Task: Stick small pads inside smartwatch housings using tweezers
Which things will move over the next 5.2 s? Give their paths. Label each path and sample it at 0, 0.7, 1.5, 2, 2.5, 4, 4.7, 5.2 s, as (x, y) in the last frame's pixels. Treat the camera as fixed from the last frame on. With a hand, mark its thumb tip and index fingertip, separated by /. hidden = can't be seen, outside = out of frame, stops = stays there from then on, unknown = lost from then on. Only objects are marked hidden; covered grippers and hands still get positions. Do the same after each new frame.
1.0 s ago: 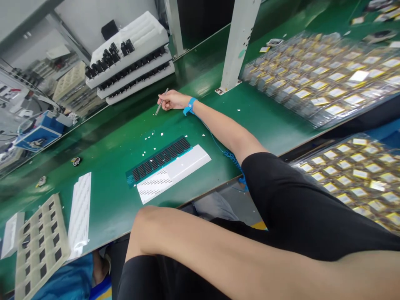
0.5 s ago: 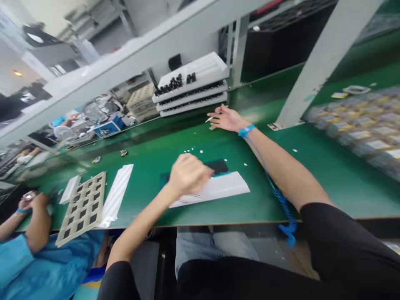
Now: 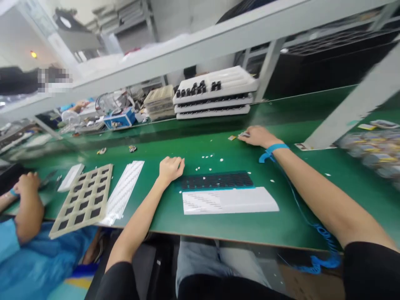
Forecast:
metal tweezers: (245, 133) (226, 192) (231, 201) (231, 196) (232, 197) hidden (224, 198) (231, 193)
white smartwatch housing with battery: (243, 135) (211, 181) (210, 183) (207, 183) (208, 185) (207, 183) (209, 188) (209, 185)
left hand: (185, 159)/(179, 163) (208, 176)/(213, 170) (209, 181)/(216, 178) (208, 177)/(213, 179) (210, 181)/(214, 184) (211, 186)/(209, 180) (215, 190)/(208, 187) (212, 186)/(210, 182)
right hand: (238, 136)/(241, 132) (207, 186)/(204, 176) (214, 189)/(210, 179) (217, 181)/(211, 179) (219, 182)/(214, 181) (226, 182)/(209, 174) (222, 186)/(206, 175) (217, 179)/(214, 178)

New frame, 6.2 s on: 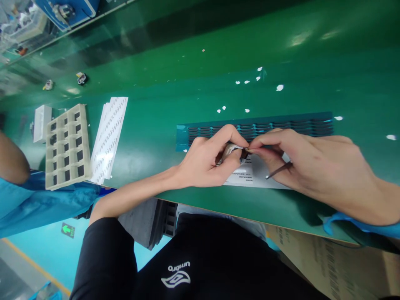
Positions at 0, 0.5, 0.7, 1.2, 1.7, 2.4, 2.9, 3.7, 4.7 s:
metal tweezers: (278, 171) (304, 147) (336, 143) (313, 123) (302, 126) (288, 121) (290, 119) (295, 113) (319, 118)
white smartwatch housing with battery: (234, 152) (241, 156) (248, 151) (237, 161) (240, 159) (241, 158) (243, 160) (240, 161) (251, 155)
left hand: (242, 152)/(241, 155) (254, 161)/(254, 146) (260, 156)/(249, 144) (251, 167)/(234, 160) (251, 168)/(233, 159) (252, 167)/(233, 161) (256, 172)/(232, 162) (251, 171)/(233, 162) (253, 165)/(265, 146)
right hand: (259, 145)/(253, 146) (249, 154)/(245, 157) (279, 126)/(265, 152) (298, 87)/(270, 139) (269, 114)/(264, 141) (256, 129)/(258, 145) (260, 121)/(260, 141) (269, 116)/(262, 135) (294, 113)/(282, 143)

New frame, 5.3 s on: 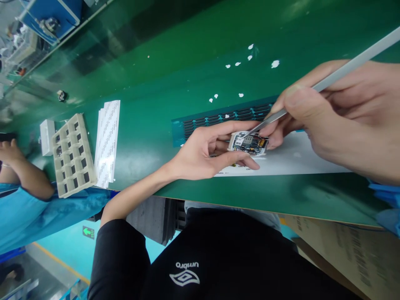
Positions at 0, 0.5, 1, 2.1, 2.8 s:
metal tweezers: (325, 83) (334, 81) (366, 55) (263, 102) (263, 96)
white smartwatch housing with battery: (249, 143) (247, 145) (227, 128) (205, 136) (207, 135)
left hand: (251, 155)/(262, 129) (248, 147)/(259, 131) (223, 129)/(241, 124) (201, 135)/(207, 132) (201, 133)/(209, 131)

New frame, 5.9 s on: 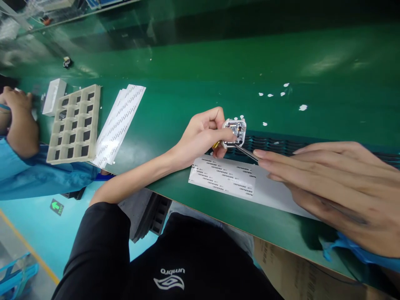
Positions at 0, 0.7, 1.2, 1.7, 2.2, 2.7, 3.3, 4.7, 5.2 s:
metal tweezers: (259, 159) (334, 169) (312, 162) (296, 156) (301, 170) (363, 160) (311, 193) (307, 173) (314, 182)
white smartwatch housing with battery: (234, 133) (244, 120) (225, 93) (188, 49) stops
white smartwatch housing with battery: hidden outside outside outside outside (377, 98) (272, 157) (263, 174) (256, 165)
left hand: (258, 126)/(217, 130) (252, 126)/(226, 122) (226, 96)/(211, 90) (310, 47)/(293, 54) outside/(395, 61) unknown
right hand: (287, 180)/(266, 163) (283, 154)/(296, 137) (289, 149)/(291, 140) (280, 142)/(274, 140) (291, 156)/(276, 156) (350, 155)/(318, 151) (303, 155)/(299, 146) (285, 150)/(278, 148) (275, 150)/(273, 150)

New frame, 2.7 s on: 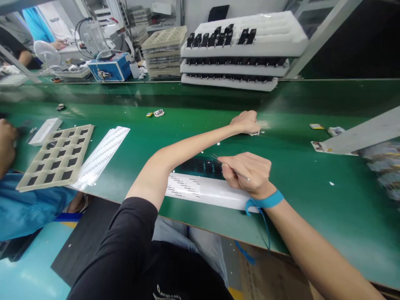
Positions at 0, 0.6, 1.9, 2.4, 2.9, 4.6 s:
metal tweezers: (230, 167) (215, 184) (218, 177) (221, 181) (224, 173) hidden
white smartwatch housing with battery: (238, 143) (193, 165) (196, 177) (193, 173) (192, 172) (192, 168)
right hand: (225, 165)/(217, 164) (212, 167)/(204, 160) (210, 167)/(205, 165) (206, 167)/(204, 166) (203, 167)/(200, 167) unknown

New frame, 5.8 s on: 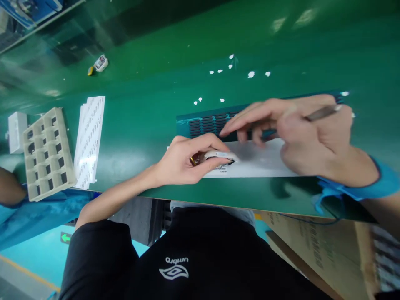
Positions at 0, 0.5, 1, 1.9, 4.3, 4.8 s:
metal tweezers: (316, 115) (267, 113) (262, 114) (272, 112) hidden hidden
white smartwatch housing with battery: (219, 158) (214, 142) (214, 143) (222, 151) (205, 130) (153, 91)
left hand: (234, 161)/(227, 157) (220, 137)/(214, 141) (222, 138)/(220, 140) (226, 163)/(235, 145) (190, 133)/(202, 131) (157, 92)/(157, 95)
right hand: (262, 115)/(232, 136) (247, 105)/(242, 135) (231, 138)/(246, 147) (234, 118)/(241, 138) unknown

